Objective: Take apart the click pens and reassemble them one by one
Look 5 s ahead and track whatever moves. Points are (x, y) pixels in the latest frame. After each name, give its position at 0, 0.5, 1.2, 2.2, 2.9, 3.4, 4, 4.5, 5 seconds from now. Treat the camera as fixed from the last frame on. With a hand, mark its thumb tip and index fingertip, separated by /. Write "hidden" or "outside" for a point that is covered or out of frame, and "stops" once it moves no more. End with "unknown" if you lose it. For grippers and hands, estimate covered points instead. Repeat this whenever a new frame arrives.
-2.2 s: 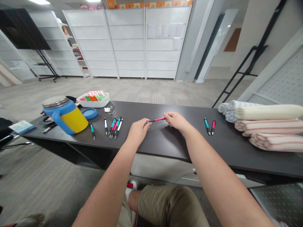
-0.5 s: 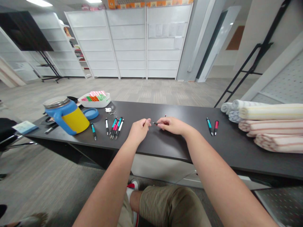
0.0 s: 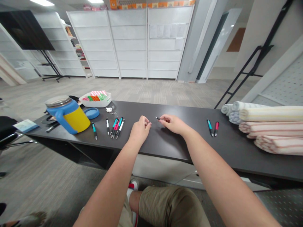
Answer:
pink click pen barrel: (162, 120) (164, 121) (159, 123) (161, 121) (159, 123) (156, 124) hidden hidden hidden
left hand: (150, 125)/(149, 122) (153, 128)/(154, 127) (152, 128)/(154, 128) (154, 122)/(152, 120) (155, 123)/(153, 123) (151, 121)/(151, 119) (154, 123)/(154, 120) stops
right hand: (160, 122)/(160, 123) (156, 123)/(160, 124) (153, 126)/(156, 127) (158, 118)/(158, 122) (153, 126)/(153, 130) (154, 125)/(154, 129) stops

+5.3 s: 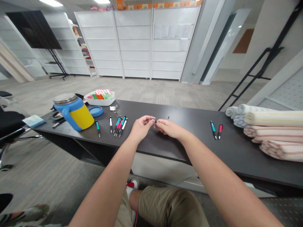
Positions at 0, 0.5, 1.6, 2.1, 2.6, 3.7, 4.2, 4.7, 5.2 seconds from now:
pink click pen barrel: hidden (158, 124) hidden hidden hidden hidden hidden (176, 113) (171, 118)
right hand: (156, 124)/(158, 129) (157, 124)/(156, 128) (155, 126)/(155, 130) (156, 124)/(154, 127) (155, 124)/(157, 127) (153, 123)/(156, 127) (152, 122)/(158, 127) (169, 110)/(171, 116) (167, 121)/(168, 121)

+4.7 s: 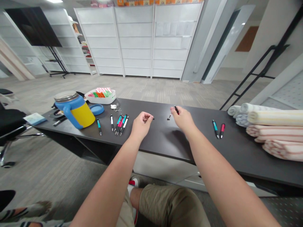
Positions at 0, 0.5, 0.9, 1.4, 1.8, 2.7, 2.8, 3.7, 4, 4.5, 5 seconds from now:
pink click pen barrel: (178, 112) (173, 116) (172, 116) (173, 114) (172, 116) (175, 113) (175, 113) (179, 113) (177, 113) (170, 116) (168, 118)
black pen grip sleeve: (153, 119) (156, 122) (156, 123) (156, 122) (154, 123) (155, 124) (155, 124) (156, 122) (156, 122) (162, 124) (159, 123)
left hand: (152, 117)/(151, 118) (157, 124)/(158, 123) (157, 126)/(158, 123) (157, 125)/(158, 123) (156, 125)/(157, 123) (157, 127)/(158, 122) (157, 128)/(157, 122) (156, 126)/(154, 118) (155, 125)/(152, 122) (159, 128)/(161, 123) (160, 128)/(161, 125)
right hand: (171, 109)/(172, 115) (168, 120)/(169, 120) (168, 120)/(170, 121) (170, 117)/(170, 118) (168, 122)/(168, 122) (170, 116)/(172, 117) (171, 117)/(172, 118) (172, 115)/(174, 117) (170, 113)/(171, 115) (168, 113)/(164, 117) (166, 119)/(164, 121)

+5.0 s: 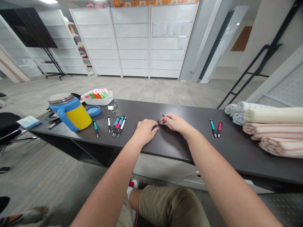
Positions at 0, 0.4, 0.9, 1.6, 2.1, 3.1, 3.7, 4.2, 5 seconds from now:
pink click pen barrel: (165, 118) (163, 118) (164, 117) (161, 124) (161, 125) (159, 123) stops
left hand: (158, 128)/(159, 125) (157, 128)/(159, 125) (156, 127)/(158, 124) (158, 125)/(159, 122) (155, 121)/(155, 120) stops
right hand: (164, 119)/(162, 121) (163, 118)/(161, 121) (162, 118)/(162, 121) (158, 124)/(160, 129) (159, 121)/(161, 130) (156, 125)/(158, 127) (156, 125)/(158, 128) (156, 126)/(158, 126) (157, 124)/(157, 127)

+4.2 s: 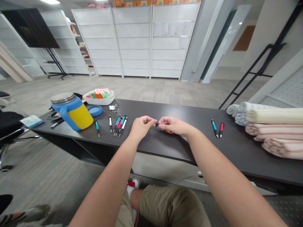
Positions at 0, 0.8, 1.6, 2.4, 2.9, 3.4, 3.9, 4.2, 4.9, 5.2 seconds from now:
pink click pen barrel: (161, 124) (161, 123) (161, 123) (164, 120) (164, 120) (164, 120) (163, 121) (163, 121) (164, 118) (165, 118)
black pen tip section: (157, 122) (157, 122) (150, 119) (153, 121) (154, 125) stops
thin white ink refill: hidden hidden (156, 121) (159, 117) (159, 117) (159, 117) (158, 118) (158, 118) (159, 116) (160, 115)
left hand: (157, 121)/(154, 123) (158, 121)/(155, 122) (150, 115)/(149, 119) (153, 122)/(153, 119) (149, 122)/(150, 120) (153, 129)/(153, 123) (153, 127)/(154, 123) (155, 126)/(154, 122) (153, 120)/(152, 121) (161, 132)/(161, 132)
right hand: (158, 126)/(160, 126) (158, 124)/(159, 127) (159, 123)/(160, 127) (161, 121)/(162, 124) (162, 121)/(162, 125) (162, 120)/(161, 124) (161, 121)/(160, 125) (161, 121)/(160, 125) (163, 119)/(162, 123) (163, 118)/(162, 122)

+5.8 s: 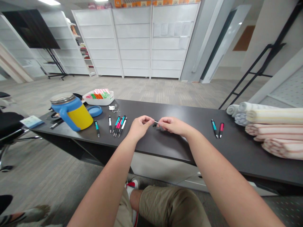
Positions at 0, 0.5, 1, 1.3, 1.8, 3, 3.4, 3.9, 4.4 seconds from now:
pink click pen barrel: (161, 124) (164, 119) (167, 121) (172, 122) (172, 119) (164, 121) (163, 118) (158, 118) (158, 119)
thin white ink refill: (156, 122) (146, 118) (149, 119) (148, 120) (149, 119) hidden (150, 117) (145, 123) hidden
left hand: (154, 121)/(152, 122) (142, 115)/(141, 117) (144, 124)/(144, 126) (145, 124)/(144, 125) (144, 124)/(144, 125) (156, 122)/(156, 116) (157, 126)/(157, 125) (152, 119)/(153, 117) (157, 122)/(158, 121)
right hand: (159, 124)/(158, 128) (162, 118)/(162, 122) (164, 119)/(166, 121) (169, 125)/(168, 126) (169, 123)/(169, 119) (160, 122)/(160, 125) (159, 122)/(160, 120) (161, 120)/(161, 119) (159, 124)/(157, 122)

